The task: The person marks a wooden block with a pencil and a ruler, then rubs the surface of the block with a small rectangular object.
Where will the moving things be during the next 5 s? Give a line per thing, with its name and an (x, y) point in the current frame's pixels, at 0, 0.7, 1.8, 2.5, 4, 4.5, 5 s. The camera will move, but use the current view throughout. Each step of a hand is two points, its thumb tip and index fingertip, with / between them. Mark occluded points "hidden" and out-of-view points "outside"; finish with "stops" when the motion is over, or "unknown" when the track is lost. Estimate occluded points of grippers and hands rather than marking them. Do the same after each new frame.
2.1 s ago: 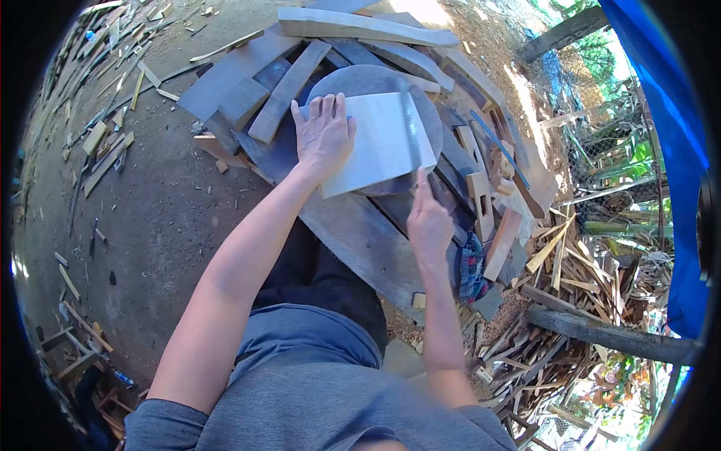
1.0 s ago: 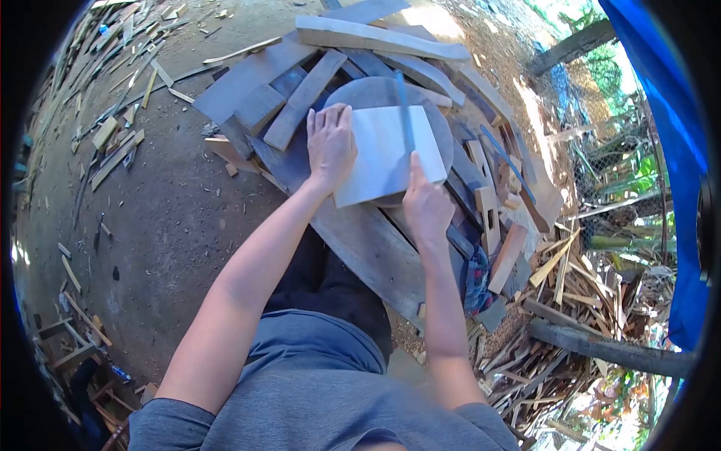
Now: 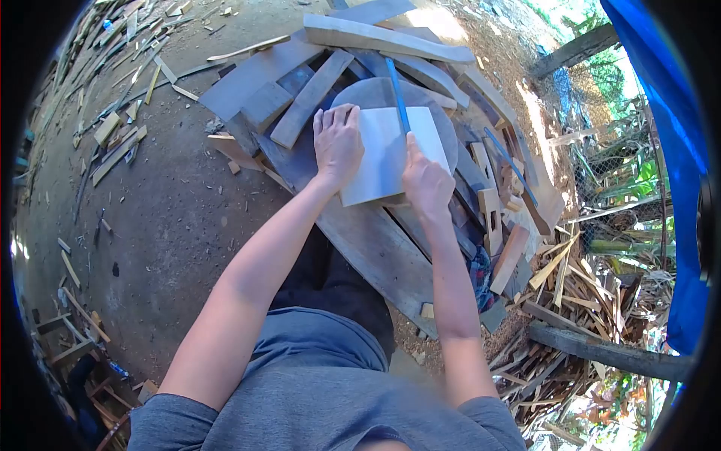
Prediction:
long flat metal file with handle: (401, 109) (430, 119) (416, 137) (423, 136) (429, 145) (393, 154) (398, 144)
right hand: (413, 157)/(411, 138) (437, 163)/(436, 143) (426, 193)/(426, 166) (432, 193)/(431, 169) (434, 211)/(438, 182) (414, 222)/(414, 193) (418, 208)/(420, 183)

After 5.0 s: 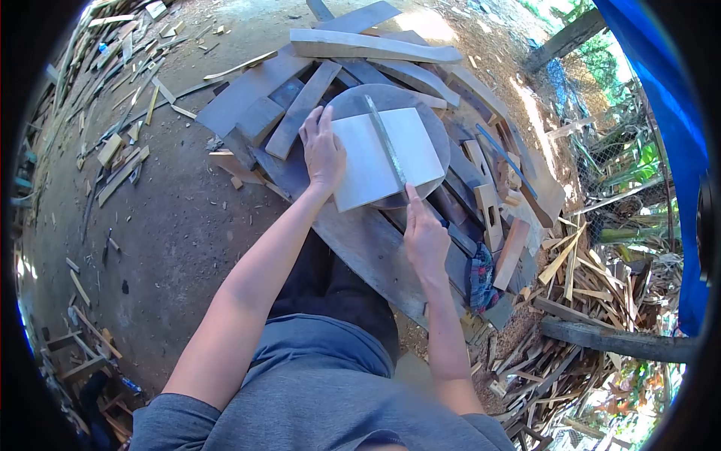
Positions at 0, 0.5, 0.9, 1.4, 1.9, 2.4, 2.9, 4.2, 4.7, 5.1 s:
long flat metal file with handle: (388, 147) (389, 123) (384, 113) (374, 116) (388, 132) (416, 125) (387, 137) (369, 149) (449, 155) (458, 161)
left hand: (336, 135)/(331, 112) (327, 131)/(315, 115) (327, 132)/(315, 116) (327, 131)/(317, 114) (326, 131)/(317, 116) (327, 131)/(317, 115) (326, 130)/(317, 115) (326, 131)/(317, 116) (330, 131)/(320, 114) (421, 189)/(411, 138)
right hand: (411, 208)/(412, 183) (410, 182)/(405, 154) (406, 167)/(402, 144) (401, 166)/(396, 142) (408, 187)/(402, 160) (432, 178)/(430, 156) (407, 194)/(405, 165) (402, 215)/(394, 186) (453, 193)/(458, 175) (453, 200)/(458, 184)

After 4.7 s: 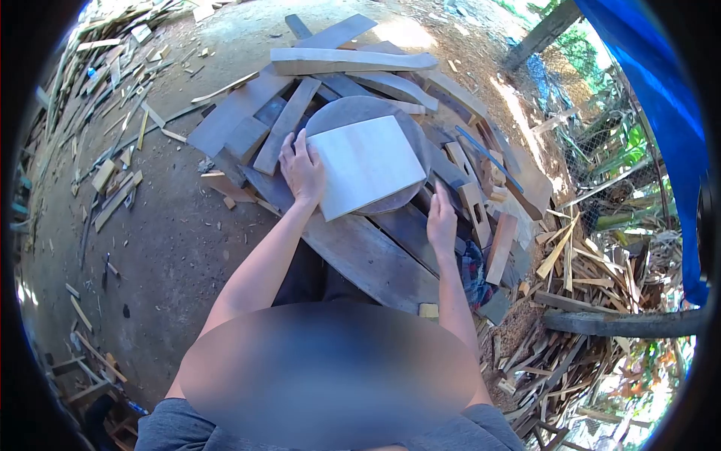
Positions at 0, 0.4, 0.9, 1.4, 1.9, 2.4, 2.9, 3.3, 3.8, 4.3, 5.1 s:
pale square wooden block: (365, 165) (360, 162) (363, 160) (394, 169) stops
long flat metal file with handle: (429, 158) (438, 163) (461, 155) (461, 156) (447, 147) (404, 159) (408, 146) (413, 139) (408, 159) (380, 168) (444, 161)
left hand: (313, 145)/(302, 130) (404, 193)/(391, 145) (419, 193)/(417, 155) (348, 227)/(357, 185) (348, 222)/(351, 181) (341, 175)/(333, 143) (352, 145)/(345, 139) stops
right hand: (436, 194)/(439, 177) (437, 200)/(441, 185) (447, 204)/(448, 190) (447, 204)/(448, 190) (440, 188)/(447, 176) (416, 205)/(418, 186) (421, 204)/(420, 178) (427, 194)/(426, 169) (423, 216)/(423, 190) (409, 227)/(411, 200) (447, 199)/(459, 182)

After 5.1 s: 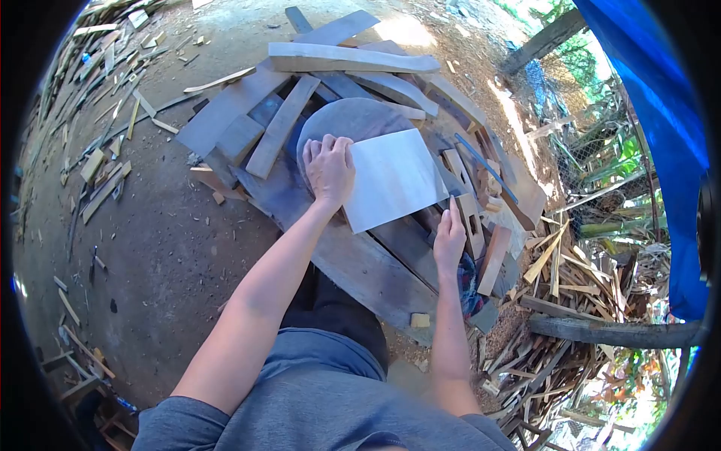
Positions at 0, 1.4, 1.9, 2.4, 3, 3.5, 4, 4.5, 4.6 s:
pale square wooden block: (389, 179) (379, 163) (377, 165) (378, 165) (378, 164) (378, 164) (378, 164) stops
long flat metal file with handle: (444, 171) (338, 162) (355, 153) (373, 139) (378, 148) (381, 157) (382, 164) (375, 162) (369, 168)
left hand: (347, 147)/(348, 143) (337, 171)/(317, 142) (334, 171)/(318, 143) (336, 172)/(321, 144) (334, 171)/(319, 143) (334, 171)/(319, 142) (334, 170)/(319, 142) (338, 165)/(324, 137) (355, 161)/(344, 133)
right hand: (444, 210)/(457, 194) (374, 233)/(361, 199) (386, 213)/(372, 181) (399, 205)/(387, 173) (401, 212)/(393, 179) (403, 219)/(397, 185) (406, 233)/(402, 197) (399, 236)/(394, 200) (398, 240)/(391, 205)

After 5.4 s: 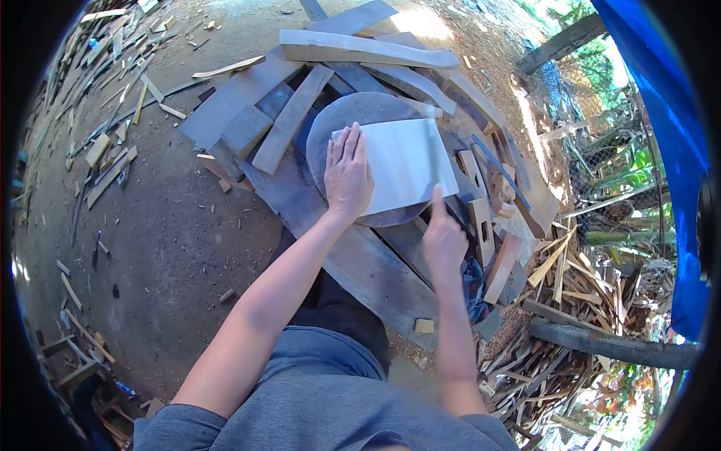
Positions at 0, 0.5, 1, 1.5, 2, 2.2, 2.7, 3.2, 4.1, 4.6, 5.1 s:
long flat metal file with handle: (434, 156) (419, 138) (396, 134) (392, 138) (394, 146) (430, 133) (480, 164) (471, 184) stops
small dark rectangular sanding block: hidden hidden hidden hidden hidden hidden hidden (442, 247) (402, 252) (404, 260) (406, 249)
right hand: (436, 220)/(438, 187) (429, 201)/(427, 169) (414, 193)/(411, 163) (415, 199)/(410, 168) (423, 201)/(416, 172) (436, 190)/(436, 160) (473, 208)/(484, 189) (448, 266)/(463, 255) (423, 260)/(425, 247) (433, 216)/(440, 199) (417, 254)/(429, 236)

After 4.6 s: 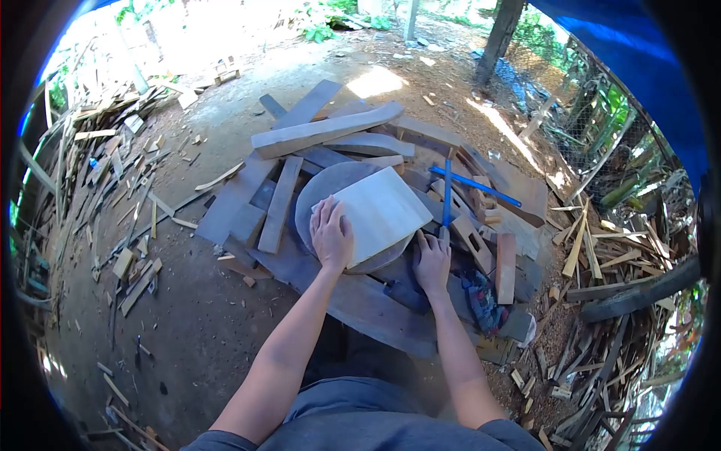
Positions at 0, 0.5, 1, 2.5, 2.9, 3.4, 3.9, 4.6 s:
small dark rectangular sanding block: (408, 294) (407, 284) (414, 213) (381, 238) (372, 238) (367, 247) (360, 255) (328, 208)
left hand: (345, 219)/(341, 203) (344, 218)/(343, 207) (341, 218)/(341, 206) (325, 205)/(326, 193) (322, 205)/(324, 194) (317, 201)/(316, 195) (317, 207)/(316, 201) (309, 210)/(298, 189)
right hand: (420, 247)/(421, 231) (410, 282)/(414, 263) (418, 232)/(420, 213) (372, 250)/(374, 226) (363, 250)/(365, 228) (358, 253)/(358, 233) (355, 263)/(352, 241) (323, 218)/(322, 199)

